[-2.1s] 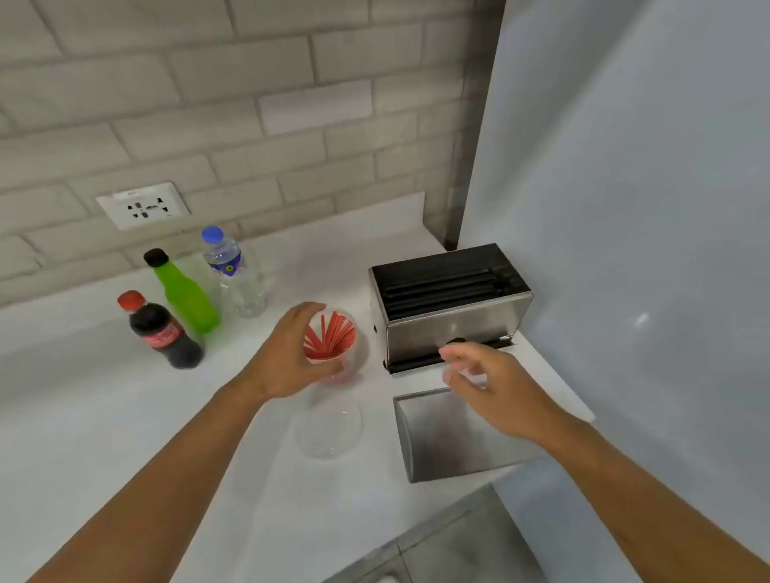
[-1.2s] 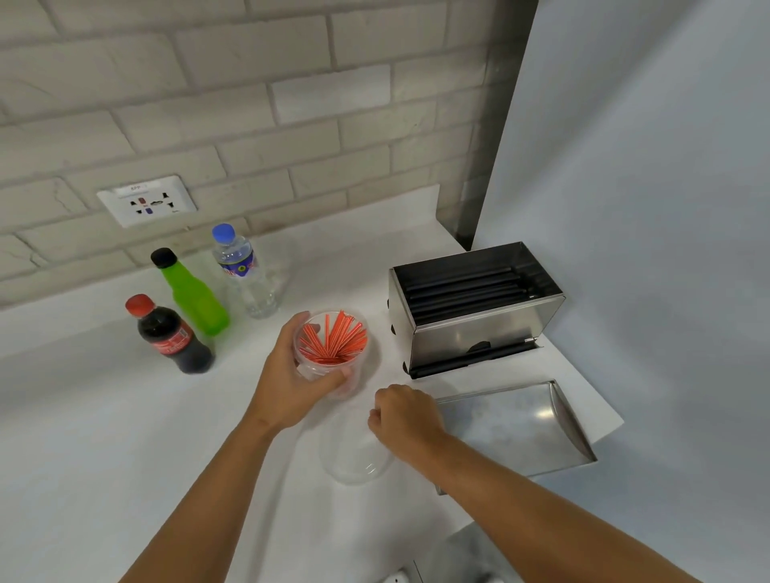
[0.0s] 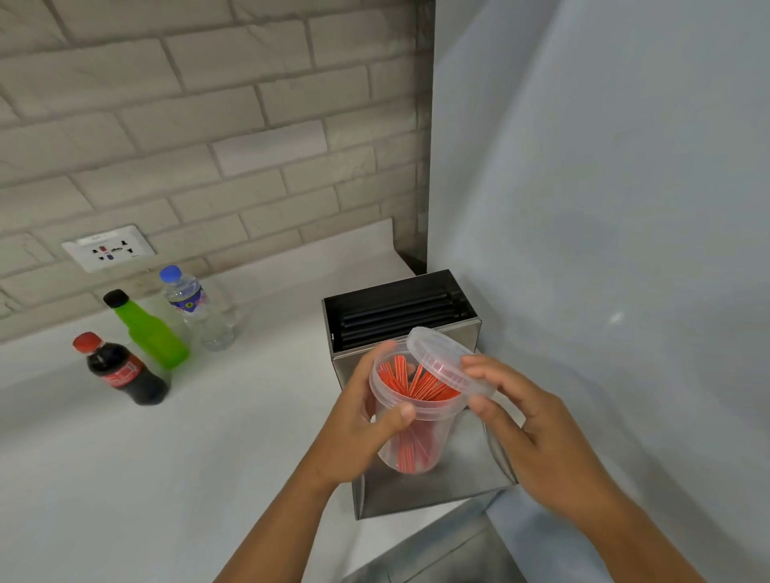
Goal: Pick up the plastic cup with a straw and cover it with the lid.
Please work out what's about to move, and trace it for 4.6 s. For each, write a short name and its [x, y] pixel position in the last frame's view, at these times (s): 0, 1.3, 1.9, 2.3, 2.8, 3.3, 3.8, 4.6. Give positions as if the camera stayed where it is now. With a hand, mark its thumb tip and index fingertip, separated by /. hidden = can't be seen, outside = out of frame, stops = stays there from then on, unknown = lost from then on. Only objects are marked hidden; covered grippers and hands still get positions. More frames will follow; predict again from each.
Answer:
clear plastic cup with red straws: [415, 411] [434, 419] [430, 425] [427, 431] [432, 439] [437, 397] [416, 387] [407, 382]
round clear plastic lid: [449, 362] [448, 367] [441, 373] [436, 376] [449, 389] [469, 364] [449, 364] [442, 365]
left hand: [424, 396]/[403, 341] [430, 360]/[429, 331] [428, 372]/[420, 335] [421, 374]/[415, 341] [434, 392]/[425, 344] [405, 367]/[422, 378] [389, 355]/[420, 368] [387, 334]/[422, 355]
right hand: [474, 400]/[459, 370] [467, 398]/[458, 363] [466, 402]/[453, 366] [455, 400]/[450, 361] [446, 420]/[438, 366] [461, 399]/[459, 345] [426, 380]/[429, 313] [417, 383]/[415, 310]

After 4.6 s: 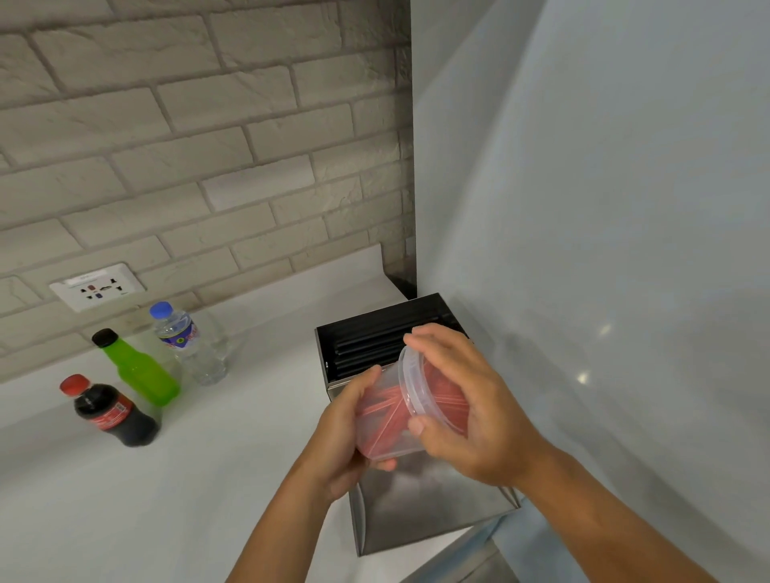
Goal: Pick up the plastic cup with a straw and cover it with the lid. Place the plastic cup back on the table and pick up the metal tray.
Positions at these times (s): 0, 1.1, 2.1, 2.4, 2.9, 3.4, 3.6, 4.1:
clear plastic cup with red straws: [403, 411] [454, 434] [470, 414] [493, 415] [466, 422] [295, 450] [259, 442] [251, 434]
round clear plastic lid: [436, 394] [453, 379] [451, 374] [470, 386] [449, 397] [299, 440] [266, 438] [259, 428]
left hand: [381, 364]/[417, 383] [438, 416]/[432, 368] [427, 377]/[418, 347] [435, 386]/[435, 353] [402, 381]/[409, 355] [264, 431]/[285, 415] [238, 431]/[255, 416] [232, 425]/[233, 406]
right hand: [412, 413]/[407, 339] [484, 383]/[466, 342] [495, 366]/[475, 342] [496, 349]/[486, 395] [480, 371]/[459, 393] [334, 425]/[322, 427] [301, 438]/[291, 435] [299, 437]/[289, 435]

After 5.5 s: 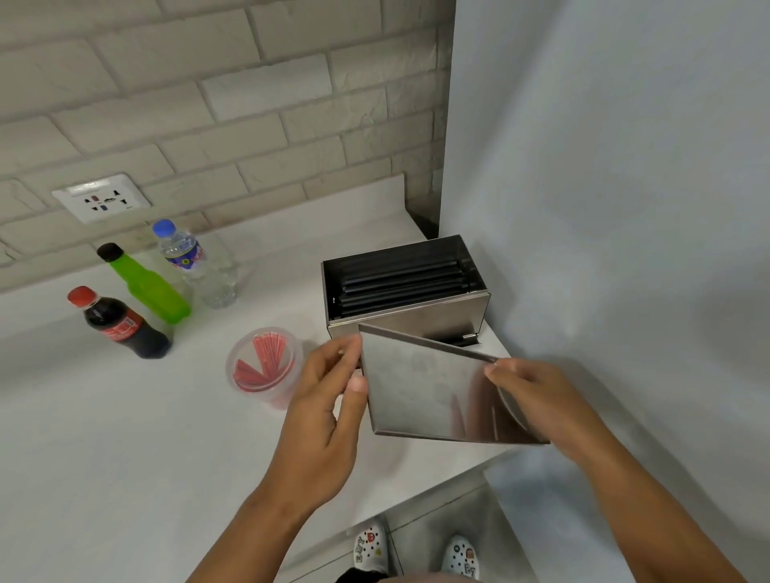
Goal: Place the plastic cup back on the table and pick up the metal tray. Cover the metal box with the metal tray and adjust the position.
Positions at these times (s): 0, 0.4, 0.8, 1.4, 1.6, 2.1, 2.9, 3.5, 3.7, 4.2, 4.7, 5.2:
stainless steel tray cover: [443, 391] [426, 361] [403, 292] [398, 270] [395, 271] [396, 260] [394, 262] [398, 265] [399, 267] [401, 275] stops
left hand: [357, 372]/[365, 332] [353, 335]/[339, 295] [298, 276]/[298, 277] [319, 271]/[322, 273] [319, 272]/[324, 286] [331, 259]/[326, 299] [368, 262]/[345, 233] [431, 306]/[421, 237] [432, 305]/[423, 240] [431, 305]/[425, 247] [431, 311]/[439, 260] [405, 304]/[405, 265]
right hand: [489, 367]/[488, 365] [495, 347]/[474, 372] [485, 341]/[475, 320] [485, 268]/[490, 253] [479, 256]/[469, 258] [458, 232]/[457, 258] [448, 241]/[460, 241] [445, 297]/[464, 243] [457, 300]/[471, 249] [465, 302]/[476, 260] [463, 305]/[477, 266] [444, 305]/[448, 270]

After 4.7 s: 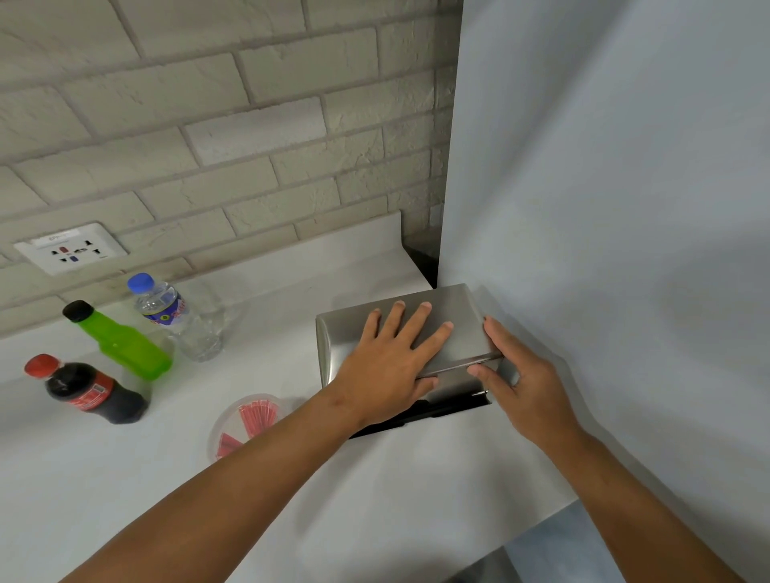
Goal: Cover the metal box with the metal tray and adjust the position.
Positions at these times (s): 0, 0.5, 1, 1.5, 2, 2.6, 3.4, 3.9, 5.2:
stainless steel tray cover: [404, 334] [403, 334] [403, 335] [407, 337] [406, 339] [405, 337] [403, 335] [402, 334] [354, 252]
metal straw dispenser box: [410, 374] [410, 374] [410, 374] [410, 374] [410, 374] [410, 374] [410, 374] [407, 371] [364, 285]
left hand: [438, 376]/[446, 318] [410, 373]/[408, 325] [391, 371]/[398, 341] [353, 352]/[345, 319] [338, 350]/[331, 314] [374, 348]/[365, 315] [377, 354]/[353, 315] [377, 360]/[338, 318] [342, 282]/[309, 246]
right hand: [475, 371]/[487, 324] [454, 372]/[456, 332] [443, 373]/[442, 339] [380, 341]/[382, 311] [361, 347]/[358, 315] [402, 326]/[404, 301] [437, 333]/[453, 292] [433, 343]/[464, 304] [376, 266]/[396, 225]

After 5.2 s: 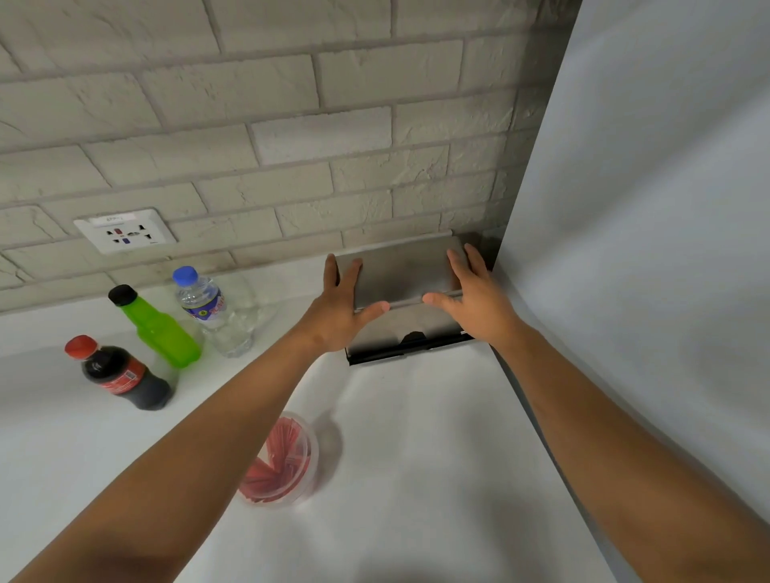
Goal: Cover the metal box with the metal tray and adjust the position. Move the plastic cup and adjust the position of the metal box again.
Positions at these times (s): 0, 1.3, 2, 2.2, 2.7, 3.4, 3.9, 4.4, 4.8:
clear plastic cup with red straws: [280, 460] [280, 460] [280, 460] [272, 464] [282, 439] [298, 347] [299, 313] [302, 307] [304, 322]
round clear plastic lid: [274, 458] [274, 458] [274, 458] [252, 466] [259, 438] [279, 338] [282, 303] [286, 298] hidden
stainless steel tray cover: [401, 272] [400, 255] stops
metal straw dispenser box: [405, 308] [404, 292] stops
left hand: [386, 304]/[355, 260] [370, 294]/[344, 249] [259, 459]/[276, 393] [245, 510]/[264, 402] [252, 469]/[262, 402] [271, 359]/[272, 336] [275, 325]/[260, 299] [292, 312]/[275, 277] [342, 298]/[324, 245]
right hand: [424, 292]/[450, 250] [429, 275]/[457, 238] [334, 465]/[343, 414] [287, 502]/[302, 435] [291, 476]/[289, 452] [308, 363]/[306, 357] [310, 339]/[307, 328] [326, 332]/[319, 313] [423, 287]/[433, 258]

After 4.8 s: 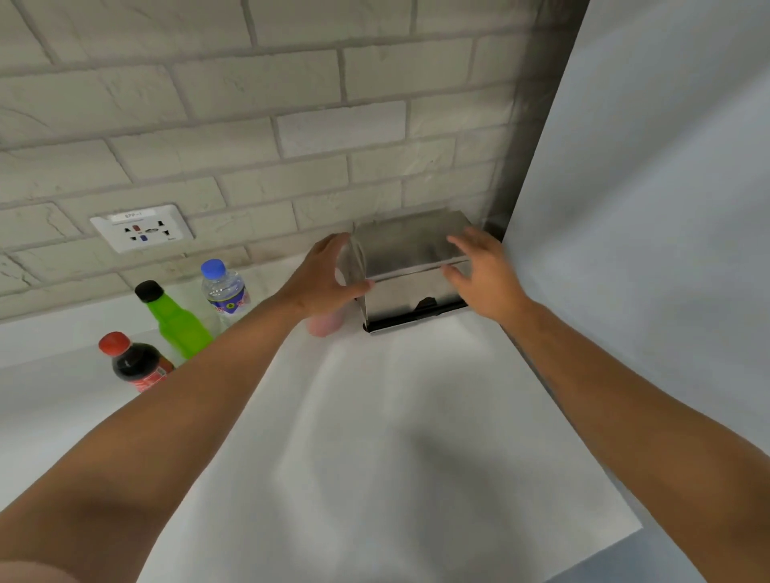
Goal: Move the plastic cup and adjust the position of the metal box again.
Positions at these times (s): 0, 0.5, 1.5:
left hand: [371, 283]/[347, 234] [390, 288]/[363, 228] [387, 287]/[363, 228]
right hand: [446, 269]/[451, 241] [456, 263]/[469, 230] [456, 263]/[468, 228]

